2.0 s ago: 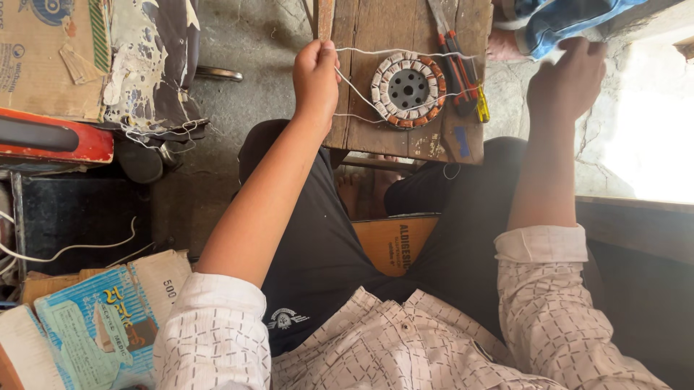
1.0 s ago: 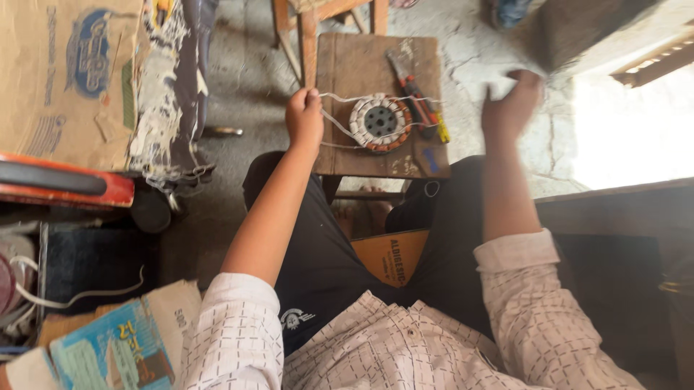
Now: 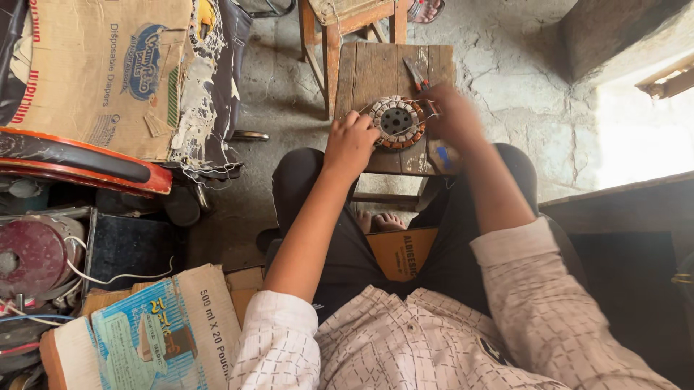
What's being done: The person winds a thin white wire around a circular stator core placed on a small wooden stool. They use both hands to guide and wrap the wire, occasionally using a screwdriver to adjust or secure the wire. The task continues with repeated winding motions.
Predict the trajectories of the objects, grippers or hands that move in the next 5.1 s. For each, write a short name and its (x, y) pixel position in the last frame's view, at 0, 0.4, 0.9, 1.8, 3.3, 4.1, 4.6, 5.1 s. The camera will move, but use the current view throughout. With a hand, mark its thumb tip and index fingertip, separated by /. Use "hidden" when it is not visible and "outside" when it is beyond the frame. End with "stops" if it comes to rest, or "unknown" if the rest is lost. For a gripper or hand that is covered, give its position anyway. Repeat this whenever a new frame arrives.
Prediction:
thin white wire: (418, 119) (404, 95) (418, 122) (419, 124) (396, 135) (422, 112) (411, 121) (430, 110)
circular stator core: (395, 121) (387, 100) (394, 118) (382, 122) (395, 126) (389, 126) (395, 127) (384, 127)
left hand: (372, 144)/(377, 135) (363, 130)/(368, 128) (374, 144)/(376, 137) (369, 148)/(369, 144) stops
right hand: (425, 124)/(420, 98) (407, 126)/(405, 121) (481, 82)/(486, 82) (450, 100)/(463, 82) (405, 140)/(399, 123) (393, 145)/(394, 142) (427, 117)/(430, 98) (398, 140)/(394, 143)

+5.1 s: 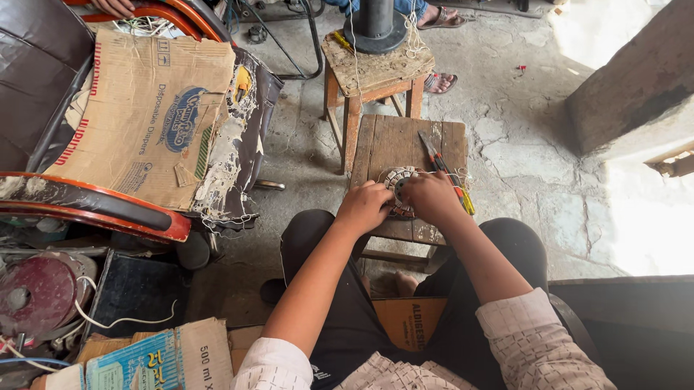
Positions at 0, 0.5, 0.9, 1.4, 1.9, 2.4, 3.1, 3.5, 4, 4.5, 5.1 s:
thin white wire: (445, 173) (401, 188) (441, 172) (442, 174) (441, 175) (444, 175) (414, 197) (433, 186) (411, 160) (368, 193) (367, 193)
left hand: (389, 209)/(388, 201) (387, 208)/(389, 200) (384, 222)/(384, 217) (384, 201)/(381, 193) (390, 206)/(387, 198) (391, 208)/(388, 199) (399, 218)/(398, 212) (400, 205)/(387, 205) (374, 165)/(369, 185) (338, 156)/(339, 171) (340, 164)/(323, 163)
right hand: (413, 199)/(408, 202) (412, 202)/(407, 186) (409, 206)/(404, 198) (398, 206)/(400, 203) (401, 210)/(398, 205) (406, 209)/(412, 210) (428, 203)/(436, 198) (518, 128)/(514, 145) (482, 147)/(478, 145) (519, 141)/(541, 127) (408, 203)/(424, 202)

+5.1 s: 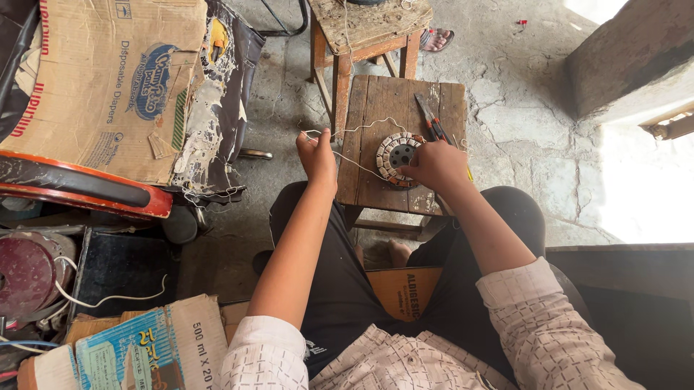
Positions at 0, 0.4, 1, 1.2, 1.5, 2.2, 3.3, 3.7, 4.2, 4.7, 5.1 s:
thin white wire: (356, 163) (356, 164) (367, 125) (374, 122) (385, 121) (387, 120) stops
left hand: (326, 131)/(308, 130) (327, 132)/(302, 131) (338, 136)/(313, 134) (347, 138)/(326, 130) (372, 154)/(371, 151) (387, 168)/(383, 159) (370, 140)/(368, 143) (383, 152)/(380, 148) (400, 165)/(395, 162) (392, 148)/(389, 148) (389, 145)/(385, 145)
right hand: (400, 174)/(418, 172) (403, 168)/(409, 159) (409, 168)/(404, 169) (454, 138)/(452, 139) (462, 131)/(471, 118) (426, 146)/(423, 145) (399, 166)/(406, 163) (489, 101)/(481, 108) (428, 127)/(434, 130) (419, 131)/(430, 127) (389, 159)/(394, 158)

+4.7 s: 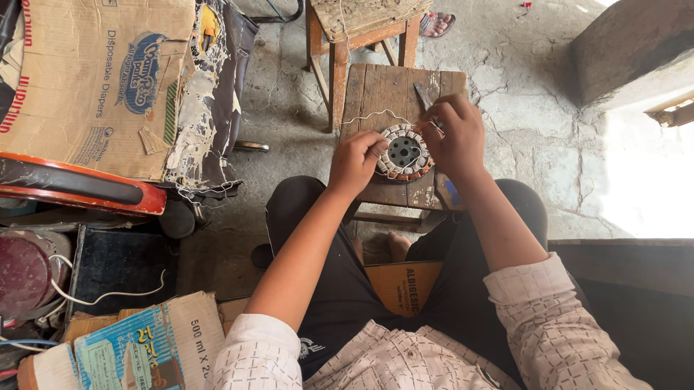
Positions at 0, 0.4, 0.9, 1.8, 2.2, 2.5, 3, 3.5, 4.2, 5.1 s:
thin white wire: (387, 112) (387, 111) (383, 113) (384, 126) (383, 139) (398, 153) (387, 143) (430, 155) (383, 130) (400, 164)
left hand: (389, 142)/(385, 142) (385, 140)/(382, 139) (402, 164)/(398, 155) (402, 161)/(397, 156) (380, 136)/(377, 137) (405, 152)/(401, 140) (397, 134)/(395, 132) (410, 162)/(406, 161) (362, 109)/(368, 103) (382, 133)/(376, 136)
right hand: (416, 124)/(428, 120) (386, 153)/(391, 152) (403, 131)/(399, 136) (415, 124)/(421, 131) (380, 172)/(387, 166) (421, 123)/(422, 129) (382, 181)/(385, 165) (441, 109)/(434, 102) (395, 144)/(406, 143) (434, 117)/(429, 125)

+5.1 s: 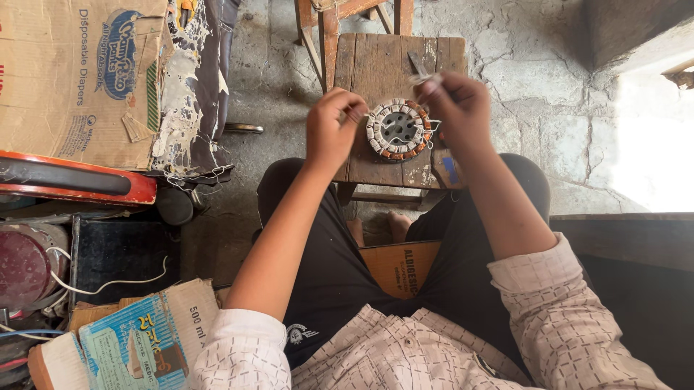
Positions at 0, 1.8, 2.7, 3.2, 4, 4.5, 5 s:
thin white wire: (390, 139) (319, 148) (339, 148) (393, 132) (349, 120) (344, 121) (393, 107)
left hand: (370, 105)/(365, 108) (246, 56)/(268, 71) (187, 105)/(193, 118) (383, 157)/(381, 147) (371, 154)/(372, 145) (380, 161)/(377, 147) (331, 118)/(334, 131)
right hand: (426, 85)/(422, 94) (373, 20)/outside (398, 141)/(403, 139) (409, 136)/(405, 124) (388, 156)/(384, 149) (389, 150)/(386, 151) (565, 64)/(528, 82)

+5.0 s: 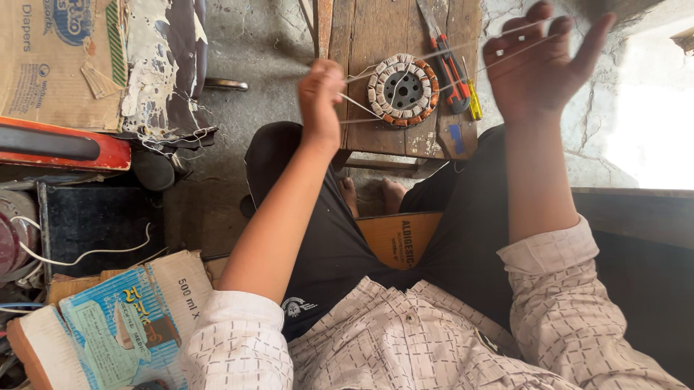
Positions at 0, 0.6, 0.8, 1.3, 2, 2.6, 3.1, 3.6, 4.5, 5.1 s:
thin white wire: (407, 63) (375, 47) (357, 43) (337, 111) (334, 74) (334, 74) (354, 74) (371, 70) (370, 57) (390, 50)
left hand: (334, 74)/(338, 89) (226, 63)/(254, 82) (225, 64)/(253, 83) (221, 66)/(246, 89) (230, 64)/(247, 77) (237, 61)/(256, 78) (244, 58)/(262, 77) (268, 57)/(247, 62) (277, 58)/(212, 75) (382, 116)/(377, 119)
right hand: (610, 17)/(566, 37) outside (681, 2)/outside outside (580, 7)/outside (407, 130)/(414, 120) (438, 107)/(433, 101) (540, 30)/(564, 11) (553, 30)/(555, 28) (415, 84)/(417, 77)

